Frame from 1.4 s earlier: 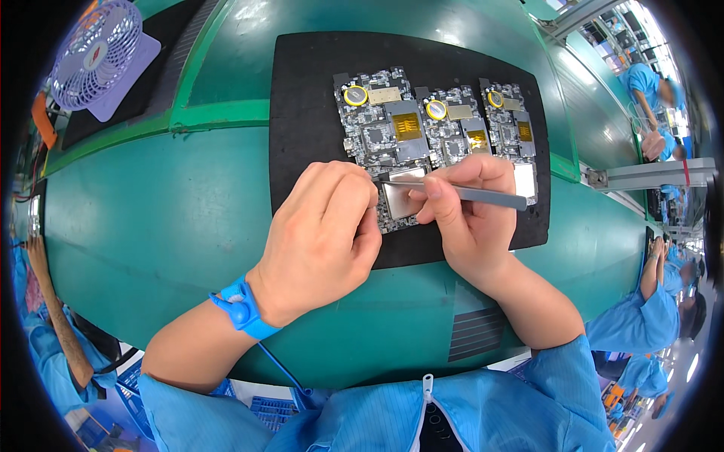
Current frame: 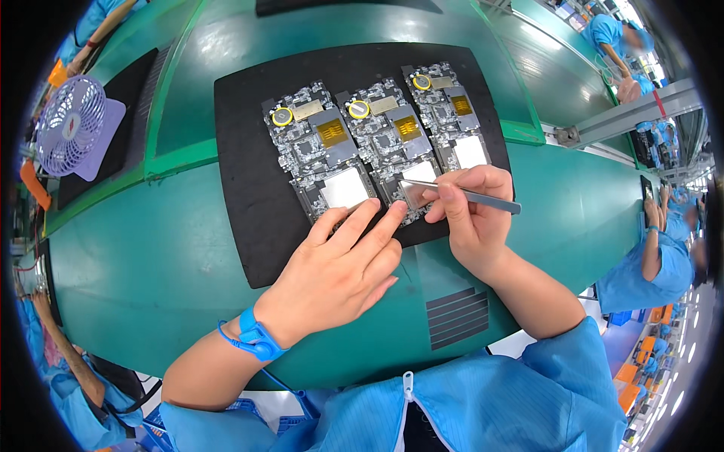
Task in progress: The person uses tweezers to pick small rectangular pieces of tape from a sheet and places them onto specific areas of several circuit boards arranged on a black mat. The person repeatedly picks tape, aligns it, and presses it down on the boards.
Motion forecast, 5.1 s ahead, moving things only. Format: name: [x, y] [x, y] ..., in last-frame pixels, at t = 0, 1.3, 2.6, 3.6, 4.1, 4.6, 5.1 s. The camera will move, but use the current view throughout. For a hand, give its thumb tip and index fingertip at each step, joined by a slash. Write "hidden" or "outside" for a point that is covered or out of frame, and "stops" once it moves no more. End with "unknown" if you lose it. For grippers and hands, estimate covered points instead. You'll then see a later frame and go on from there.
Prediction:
metal tweezers: [466, 195] hidden [492, 269] [491, 273] [489, 130] [480, 133] [481, 136]
black mat with three circuit boards: [368, 153] [547, 226] [597, 214] stops
small black tape piece: hidden hidden hidden [432, 285] [429, 145] [422, 150] [423, 149]
left hand: [382, 279]/[386, 252] [515, 250]/[504, 241] [359, 280]/[377, 258] [395, 321]/[406, 295] [409, 235]/[423, 185] [407, 218]/[422, 175] [407, 216]/[422, 175]
right hand: [442, 191]/[455, 181] [597, 262]/[599, 254] [472, 264]/[476, 268] [478, 267]/[482, 262] [482, 116]/[481, 118] [471, 118]/[471, 121] [473, 120]/[474, 124]

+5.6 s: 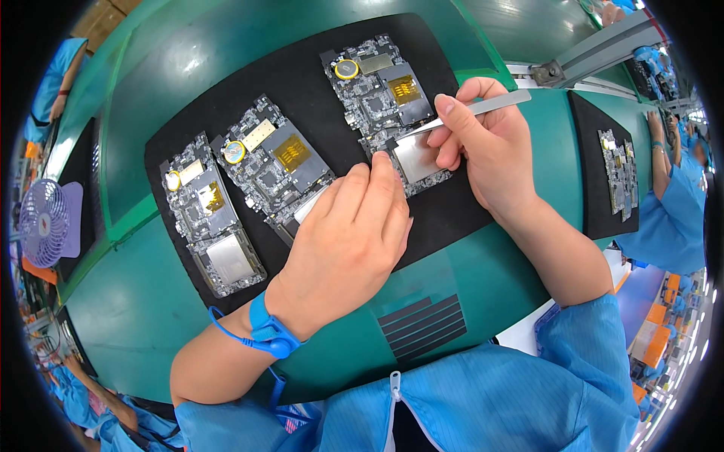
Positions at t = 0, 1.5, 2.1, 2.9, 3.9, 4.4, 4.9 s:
metal tweezers: [466, 113] [469, 119] [492, 125] [464, 125] [450, 182] [501, 256] [494, 275]
left hand: [391, 223]/[395, 177] [393, 223]/[397, 182] [391, 224]/[396, 183] [399, 221]/[402, 198] [400, 220]/[407, 190] [410, 347]/[414, 323] [406, 340]/[411, 317]
right hand: [446, 97]/[454, 100] [445, 105]/[457, 103] [458, 109]/[473, 103] [437, 121]/[449, 115] [415, 167]/[429, 166] [490, 250]/[501, 237] [479, 275]/[491, 263]

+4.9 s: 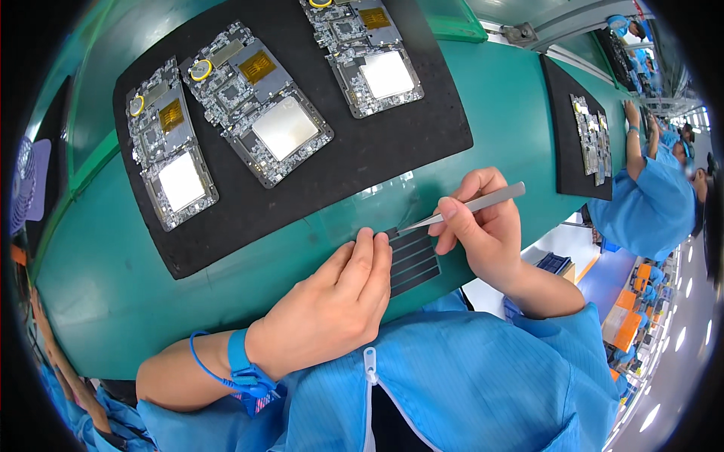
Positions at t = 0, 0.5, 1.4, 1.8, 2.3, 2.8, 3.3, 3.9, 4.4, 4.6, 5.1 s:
metal tweezers: [464, 208] [481, 199] [330, 64] [331, 63] [331, 66] [402, 88] [465, 209] [462, 209] [462, 167] [342, 101] [222, 110]
small black tape piece: [393, 233] [397, 223] [257, 127] stops
small black tape piece: hidden hidden hidden hidden hidden hidden [391, 233] [392, 234] [381, 203] [256, 161] [175, 170]
left hand: [369, 284]/[373, 256] [364, 289]/[373, 258] [286, 201]/[272, 161] [288, 199]/[277, 160] [290, 198]/[277, 162] [284, 199]/[276, 160] [363, 301]/[381, 260] [370, 304]/[381, 250] [347, 303]/[345, 258] [232, 240]/[201, 199] [228, 234]/[204, 199]
right hand: [447, 206]/[460, 195] [472, 187]/[484, 172] [307, 56]/[321, 46] [306, 57]/[322, 48] [304, 65]/[321, 52] [378, 78]/[399, 60] [451, 204]/[460, 191] [447, 203]/[458, 191] [459, 145]/[466, 137] [330, 79]/[343, 66] [199, 108]/[223, 87]

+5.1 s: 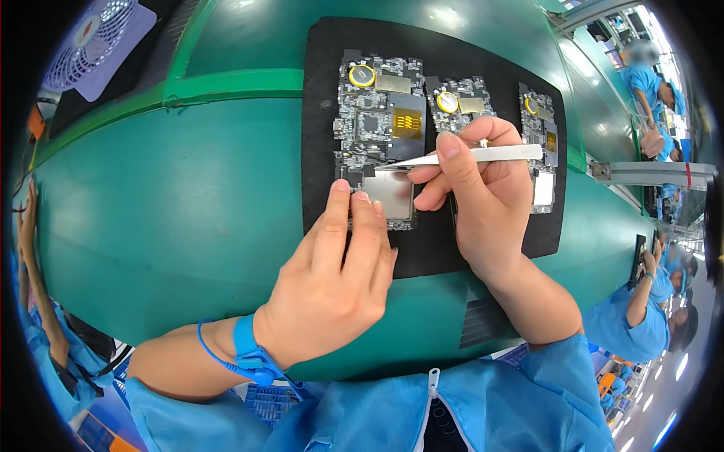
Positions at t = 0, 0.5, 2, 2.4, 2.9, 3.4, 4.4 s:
metal tweezers: [462, 157] [456, 162] [444, 201] [469, 197] [530, 220] [559, 217] [611, 279]
black mat with three circuit boards: [447, 147] [447, 147] [447, 147] [447, 147] [447, 147] [447, 147] [566, 271]
left hand: [369, 253]/[372, 213] [372, 251]/[373, 211] [369, 250]/[370, 204] [372, 251]/[373, 203] [365, 248]/[371, 202] [373, 247]/[377, 208] [533, 294]/[507, 303]
right hand: [449, 142]/[461, 133] [442, 146]/[455, 139] [401, 190]/[428, 176] [452, 189]/[478, 169] [514, 210]/[535, 203] [569, 205]/[575, 197] [596, 285]/[599, 277]

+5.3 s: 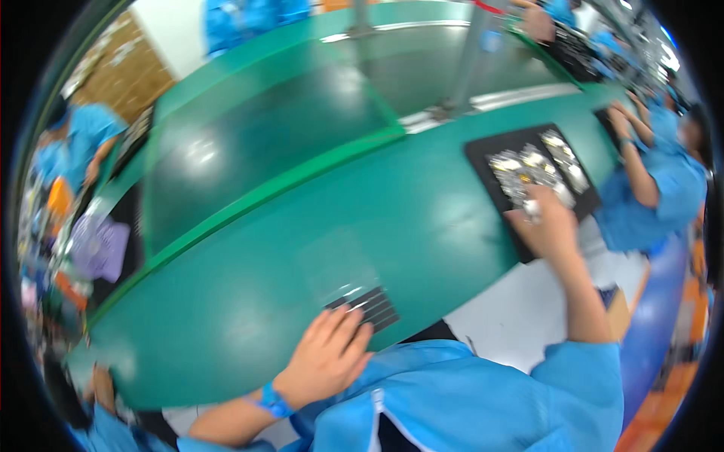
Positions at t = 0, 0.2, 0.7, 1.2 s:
black mat with three circuit boards: [534, 184] [540, 175] [557, 139] [507, 155]
left hand: [367, 357]/[370, 329] [368, 352]/[370, 326] [365, 332]/[362, 311] [368, 344]/[361, 310]
right hand: [520, 209]/[530, 185] [509, 215]/[517, 196] [539, 139]/[537, 136] [388, 263]/[393, 274]

